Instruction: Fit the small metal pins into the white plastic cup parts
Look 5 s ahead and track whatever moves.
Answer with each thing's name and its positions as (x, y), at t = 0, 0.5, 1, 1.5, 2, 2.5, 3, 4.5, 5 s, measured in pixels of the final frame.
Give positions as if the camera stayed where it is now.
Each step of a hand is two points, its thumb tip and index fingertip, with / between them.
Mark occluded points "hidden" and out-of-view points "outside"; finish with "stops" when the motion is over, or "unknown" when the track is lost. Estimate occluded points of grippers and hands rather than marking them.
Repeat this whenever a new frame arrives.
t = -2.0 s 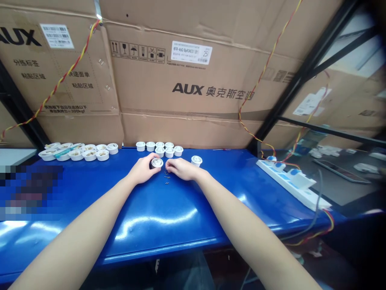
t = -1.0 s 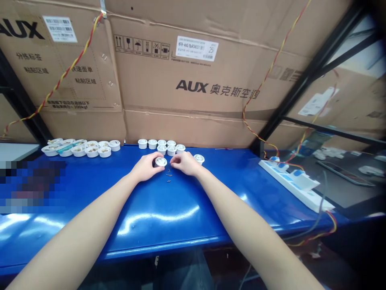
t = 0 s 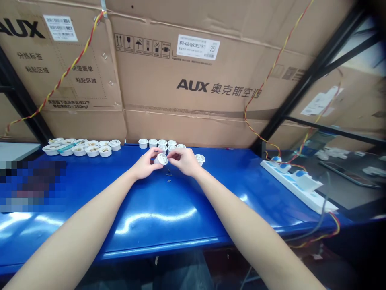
white plastic cup part: (162, 160) (164, 163) (162, 163) (160, 157) (166, 157) (188, 160) (197, 158) (210, 161) (210, 161)
white plastic cup part: (181, 147) (181, 147) (181, 147) (181, 147) (181, 147) (181, 147) (181, 147) (166, 154) (155, 154)
right hand: (169, 160)/(167, 159) (169, 162)/(167, 158) (169, 161)/(166, 157) (168, 156)/(165, 151) (164, 161)/(162, 150) (182, 160)/(184, 155) (193, 156)/(196, 153) (171, 157)/(166, 156) (168, 164)/(169, 162)

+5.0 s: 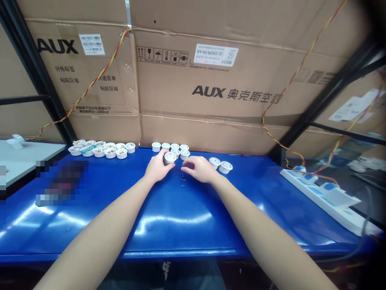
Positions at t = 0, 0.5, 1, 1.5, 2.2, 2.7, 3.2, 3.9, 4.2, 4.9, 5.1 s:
white plastic cup part: (170, 158) (171, 159) (171, 159) (172, 160) (172, 161) (176, 165) (178, 166) (178, 164) (180, 163) (206, 161) (211, 161)
left hand: (175, 165)/(171, 155) (175, 165)/(173, 156) (175, 166)/(173, 157) (175, 167)/(172, 156) (175, 168)/(174, 158) (177, 172)/(179, 162) (179, 172)/(182, 162) (180, 171)/(181, 160) (180, 171)/(181, 158) (180, 172)/(178, 160) (179, 168)/(178, 164)
right hand: (182, 168)/(182, 167) (179, 175)/(178, 176) (182, 177)/(179, 176) (184, 175)/(180, 174) (184, 177)/(182, 176) (180, 165)/(181, 164) (181, 166)/(180, 166) (179, 166)/(179, 164) (177, 172)/(176, 158) (201, 160)/(204, 156) (207, 160)/(209, 154)

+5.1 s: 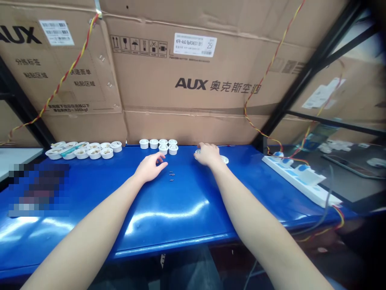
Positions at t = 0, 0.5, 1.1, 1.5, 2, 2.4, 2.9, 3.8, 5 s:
white plastic cup part: (173, 149) (176, 152) (164, 160) (164, 160) (164, 160) (163, 160) (167, 162) (168, 160) (191, 154)
left hand: (167, 163)/(166, 159) (164, 163)/(164, 161) (166, 166)/(166, 156) (166, 166)/(166, 156) (166, 166)/(166, 156) (166, 167)/(164, 156) (169, 168)/(172, 155) (171, 166)/(172, 151) (163, 164)/(163, 151)
right hand: (194, 153)/(197, 147) (178, 156)/(176, 151) (174, 171)/(169, 172) (172, 172)/(168, 174) (173, 170)/(170, 171) (172, 165)/(172, 168) (172, 158)/(172, 161) (171, 155)/(172, 160) (188, 155)/(189, 150)

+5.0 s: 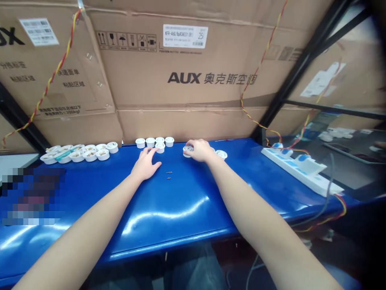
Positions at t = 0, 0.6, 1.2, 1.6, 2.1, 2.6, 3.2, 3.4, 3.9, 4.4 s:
white plastic cup part: (160, 147) (156, 154) (155, 153) (158, 155) (163, 157) (165, 156) (164, 154) (164, 155) (182, 152) (186, 150)
white plastic cup part: (141, 143) (141, 143) (141, 143) (141, 143) (141, 143) (141, 143) (141, 143) (141, 143) (141, 143) (142, 151)
left hand: (160, 162)/(159, 149) (159, 157)/(155, 155) (159, 158)/(156, 155) (162, 160)/(160, 152) (166, 162)/(167, 152) (170, 164)/(167, 151) (168, 161)/(165, 147) (168, 161)/(165, 148) (146, 152)/(140, 140) (148, 154)/(142, 147)
right hand: (185, 152)/(186, 147) (173, 172)/(171, 172) (173, 174)/(172, 175) (171, 167)/(172, 171) (166, 155)/(168, 158) (166, 153)/(167, 156) (166, 150)/(165, 149) (162, 162)/(160, 150) (178, 153)/(180, 149) (176, 166)/(171, 168)

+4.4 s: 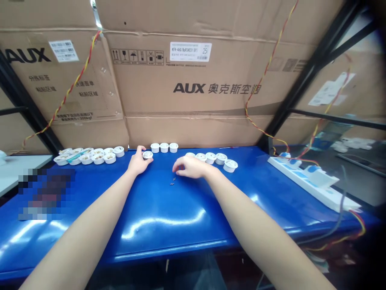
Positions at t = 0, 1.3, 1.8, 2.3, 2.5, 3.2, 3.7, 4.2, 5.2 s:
white plastic cup part: (147, 155) (162, 164) (164, 165) (165, 167) (165, 167) (166, 166) (179, 159) (182, 158) (190, 156)
white plastic cup part: (155, 147) (155, 147) (155, 147) (155, 147) (155, 147) (155, 147) (155, 147) (154, 152) (165, 152)
left hand: (152, 159)/(147, 152) (165, 171)/(168, 159) (165, 171)/(169, 161) (169, 174)/(172, 161) (169, 175)/(172, 161) (169, 175)/(171, 155) (154, 158)/(153, 147) (155, 156)/(152, 157) (184, 152)/(188, 150)
right hand: (179, 172)/(174, 173) (172, 173)/(175, 178) (171, 164)/(171, 169) (168, 161)/(169, 164) (168, 162)/(167, 164) (168, 159)/(167, 161) (177, 159)/(176, 155) (176, 164)/(173, 165) (172, 175)/(174, 175)

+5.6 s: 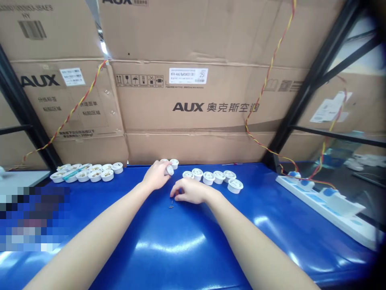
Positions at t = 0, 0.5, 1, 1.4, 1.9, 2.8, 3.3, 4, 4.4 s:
white plastic cup part: (169, 170) (164, 185) (166, 187) (166, 186) (169, 185) (184, 176) stops
white plastic cup part: (164, 161) (164, 161) (164, 161) (164, 161) (164, 161) (159, 170) (158, 180) (160, 185) (161, 185)
left hand: (169, 175)/(173, 165) (168, 192)/(169, 179) (167, 193)/(173, 181) (168, 192)/(172, 180) (165, 192)/(168, 171) (162, 176)/(162, 168) (162, 184)/(162, 174) (165, 191)/(167, 179) (166, 192)/(168, 180)
right hand: (177, 199)/(171, 199) (173, 195)/(174, 199) (171, 183)/(173, 187) (169, 182)/(170, 186) (166, 187)/(164, 179) (173, 196)/(168, 199) (174, 208)/(167, 206) (173, 208)/(169, 208) (192, 225)/(190, 210)

